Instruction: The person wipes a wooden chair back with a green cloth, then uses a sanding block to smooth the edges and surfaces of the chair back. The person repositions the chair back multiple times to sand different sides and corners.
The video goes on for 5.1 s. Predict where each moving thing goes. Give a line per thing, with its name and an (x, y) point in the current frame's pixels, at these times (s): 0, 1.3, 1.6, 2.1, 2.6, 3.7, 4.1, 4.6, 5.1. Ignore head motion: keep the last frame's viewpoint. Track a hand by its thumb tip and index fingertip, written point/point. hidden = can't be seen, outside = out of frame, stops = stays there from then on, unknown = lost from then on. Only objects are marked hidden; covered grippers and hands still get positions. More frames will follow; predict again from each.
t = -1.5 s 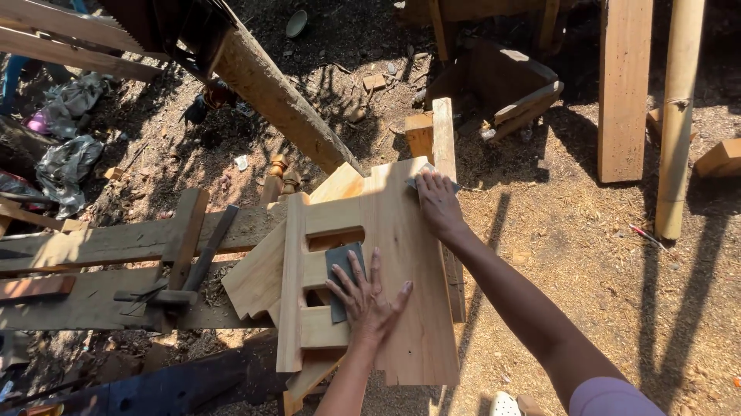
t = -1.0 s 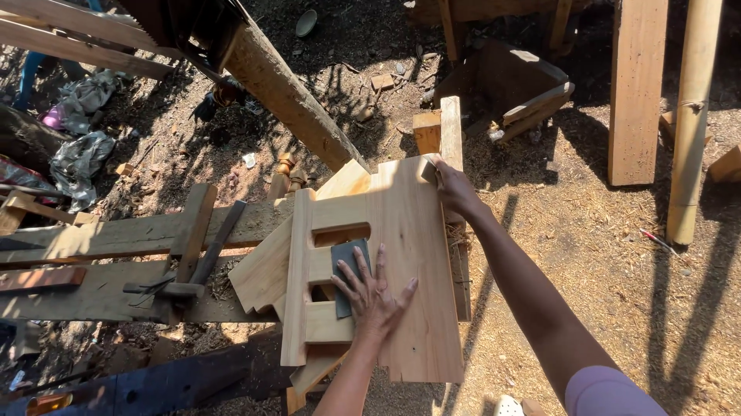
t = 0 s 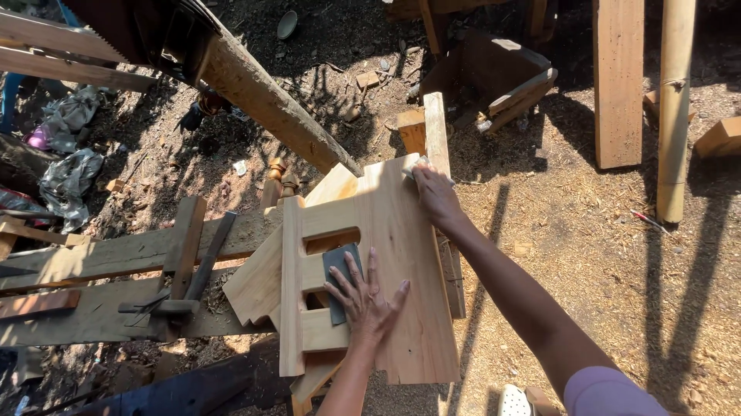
dark grey sanding block: (415, 169) (418, 169) (419, 173) (428, 169) (431, 179) (432, 191) (433, 233) (446, 276) (428, 183)
right hand: (423, 179)/(414, 165) (409, 178)/(417, 157) (407, 183)/(420, 156) (428, 172)/(425, 168) (436, 166)/(421, 171) (430, 193)/(429, 185) (432, 240)/(432, 217) (443, 275)/(442, 247) (429, 187)/(427, 178)

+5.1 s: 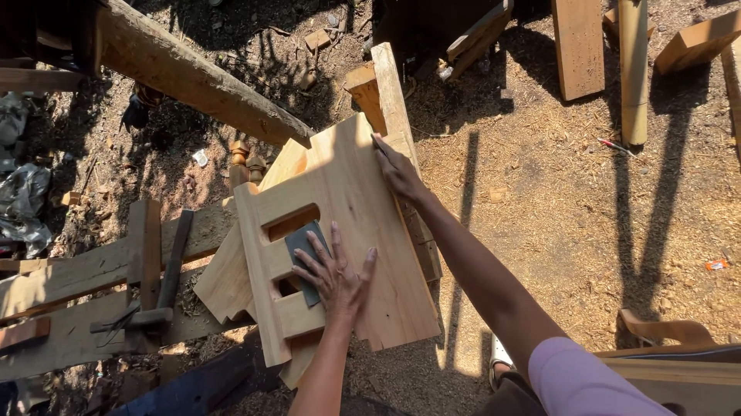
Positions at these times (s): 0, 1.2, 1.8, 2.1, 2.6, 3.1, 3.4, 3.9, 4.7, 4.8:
dark grey sanding block: (379, 150) (375, 145) (384, 163) (388, 178) (369, 138) (426, 259) (404, 201) (372, 145) (422, 312) (416, 327)
slotted wooden chair back: (336, 239) (337, 240) (338, 242) (337, 243) (336, 243) (334, 238) (333, 235) (329, 227) (325, 257) (327, 250)
left hand: (374, 254)/(331, 227) (376, 250)/(334, 225) (378, 250)/(336, 224) (377, 249)/(334, 223) (379, 247)/(334, 223) (376, 245)/(332, 221) (375, 243)/(332, 218) (372, 233)/(322, 211) (375, 262)/(335, 223) (376, 270)/(343, 224)
right hand: (380, 155)/(377, 145) (366, 163)/(375, 134) (367, 180)/(381, 144) (391, 189)/(383, 159) (367, 143)/(364, 130) (423, 269)/(416, 240) (400, 210)/(397, 193) (367, 154)/(367, 140) (419, 328)/(417, 291) (409, 339)/(416, 306)

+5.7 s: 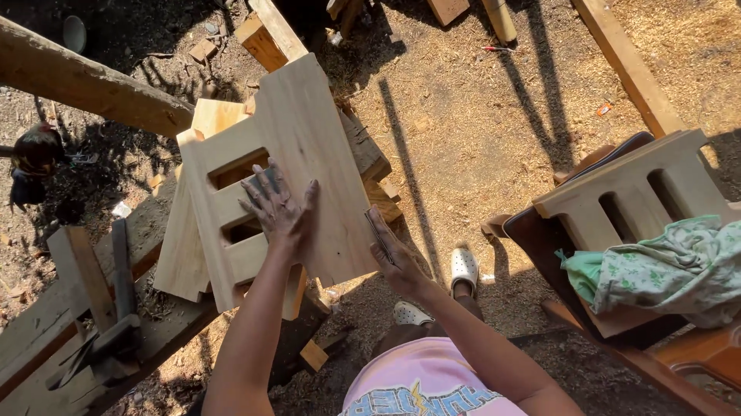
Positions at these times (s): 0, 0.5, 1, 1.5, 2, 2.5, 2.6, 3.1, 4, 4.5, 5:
dark grey sanding block: (379, 235) (328, 89) (371, 194) (335, 94) (350, 144) (372, 208) (356, 169) (335, 96) (366, 162) (368, 167) (321, 70)
right hand: (370, 244)/(372, 209) (321, 95)/(328, 74) (365, 204)/(366, 172) (328, 98)/(330, 82) (347, 151)/(349, 128) (367, 215)/(366, 193) (351, 174)/(351, 152) (330, 103)/(332, 94) (376, 157)/(351, 160) (377, 163)/(360, 167) (308, 67)/(319, 83)

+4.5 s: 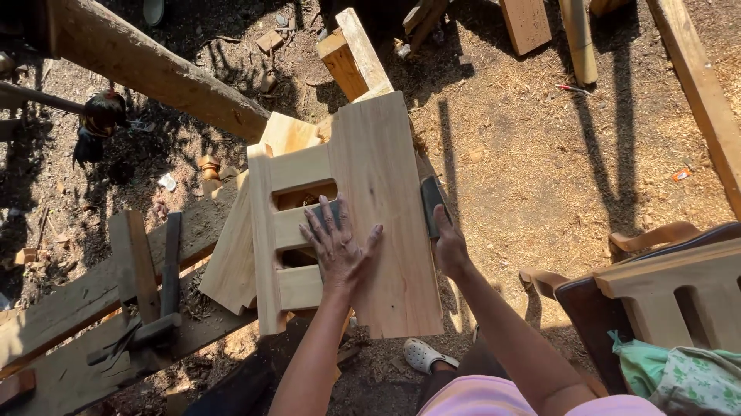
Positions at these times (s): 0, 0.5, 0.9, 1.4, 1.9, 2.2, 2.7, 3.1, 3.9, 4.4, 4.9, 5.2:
dark grey sanding block: (433, 206) (406, 106) (429, 251) (404, 166) (423, 236) (417, 256) (387, 132) (421, 302) (396, 122) (442, 269) (425, 207) (422, 213)
dark grey sanding block: (328, 224) (326, 224) (325, 217) (324, 218) (325, 220) (328, 222) (331, 224) (331, 216) (327, 216) (327, 209) stops
left hand: (379, 229)/(337, 197) (379, 228)/(336, 196) (380, 222)/(336, 190) (377, 219)/(333, 189) (380, 220)/(336, 189) (379, 218)/(335, 189) (374, 217)/(338, 192) (374, 207)/(341, 183) stops
right hand: (445, 206)/(423, 202) (396, 105)/(399, 115) (422, 262)/(430, 223) (397, 175)/(409, 143) (412, 250)/(429, 209) (407, 267)/(425, 225) (380, 147)/(394, 109) (413, 313)/(428, 270) (385, 135)/(403, 100) (440, 289)/(442, 258) (410, 219)/(429, 187) (412, 219)/(424, 184)

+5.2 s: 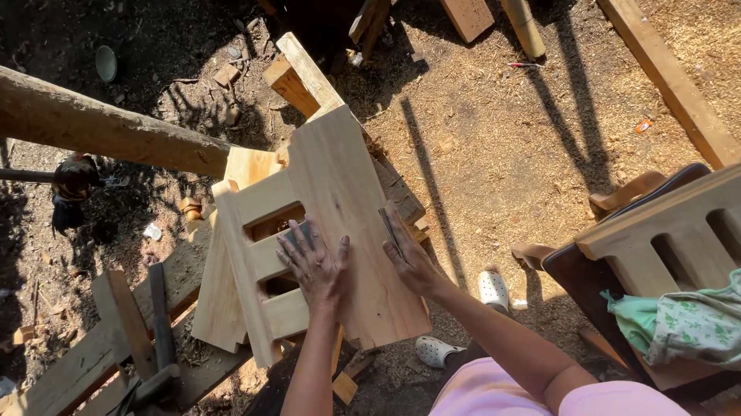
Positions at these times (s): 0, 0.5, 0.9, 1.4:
dark grey sanding block: (391, 233) (368, 131) (419, 259) (434, 309)
right hand: (382, 241)/(389, 204) (364, 134)/(360, 124) (424, 271)/(415, 269) (440, 328)/(429, 317)

